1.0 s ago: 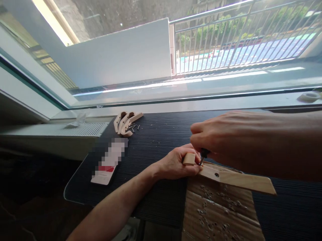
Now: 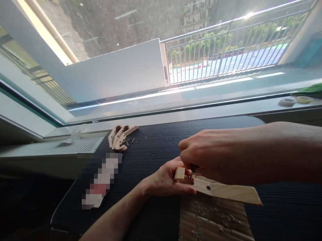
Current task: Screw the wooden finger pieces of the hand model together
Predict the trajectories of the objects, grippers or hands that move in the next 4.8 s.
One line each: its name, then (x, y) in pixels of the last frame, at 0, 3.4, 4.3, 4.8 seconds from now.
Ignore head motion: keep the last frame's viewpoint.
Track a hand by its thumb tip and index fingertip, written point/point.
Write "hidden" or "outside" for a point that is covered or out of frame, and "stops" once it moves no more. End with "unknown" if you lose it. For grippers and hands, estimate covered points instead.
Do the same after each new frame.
long wooden finger assembly: (217, 189) (213, 192) (212, 192) (214, 195)
small metal screw: (191, 179) (187, 184) stops
left hand: (197, 195)/(193, 181) (192, 191)/(187, 188) (191, 190)/(187, 185) (192, 191)/(188, 185)
right hand: (208, 166)/(217, 180) (204, 174)/(213, 183) unknown

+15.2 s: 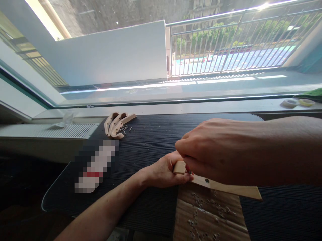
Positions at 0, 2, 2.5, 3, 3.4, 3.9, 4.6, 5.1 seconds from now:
black-handled screwdriver: hidden hidden hidden (195, 156) (213, 133) (206, 134) (204, 137) (204, 137)
long wooden finger assembly: (216, 185) (215, 183) (216, 185) (216, 183) (217, 181) (218, 174) stops
small metal screw: (190, 173) (190, 173) (191, 174) (191, 174) (190, 172) (196, 166) (198, 168) (194, 172)
left hand: (192, 182)/(189, 179) (192, 179)/(189, 176) (193, 180)/(187, 177) (194, 180)/(190, 178) (195, 181)/(194, 177) (194, 182)/(196, 163) (199, 174)/(201, 167) (191, 175)/(196, 173)

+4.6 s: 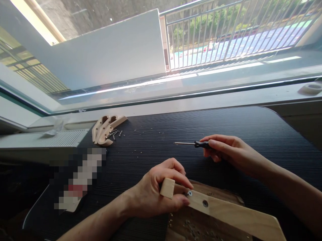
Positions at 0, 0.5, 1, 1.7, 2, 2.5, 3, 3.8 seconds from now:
black-handled screwdriver: (199, 144) (200, 145) (203, 142) (211, 196) (189, 199) (174, 212) (180, 207) (164, 215)
long wooden finger assembly: (217, 208) (217, 208) (218, 209) (213, 214) (204, 218) (189, 220) (205, 229) (205, 235)
small metal screw: (189, 194) (184, 199) (184, 197) (180, 201) (176, 203) (173, 208) (167, 217) hidden
left hand: (190, 204)/(193, 192) (180, 203)/(186, 202) (180, 202)/(185, 202) (178, 206)/(180, 204) (174, 211)/(175, 206) (171, 217)/(169, 214) (177, 220)/(173, 208) (174, 216)/(172, 208)
right hand: (209, 142)/(199, 143) (209, 142)/(199, 143) (214, 140)/(203, 140) (209, 198)/(210, 187) (185, 197)/(187, 199) (179, 222)/(169, 231) (175, 214)/(178, 216) (156, 227)/(172, 225)

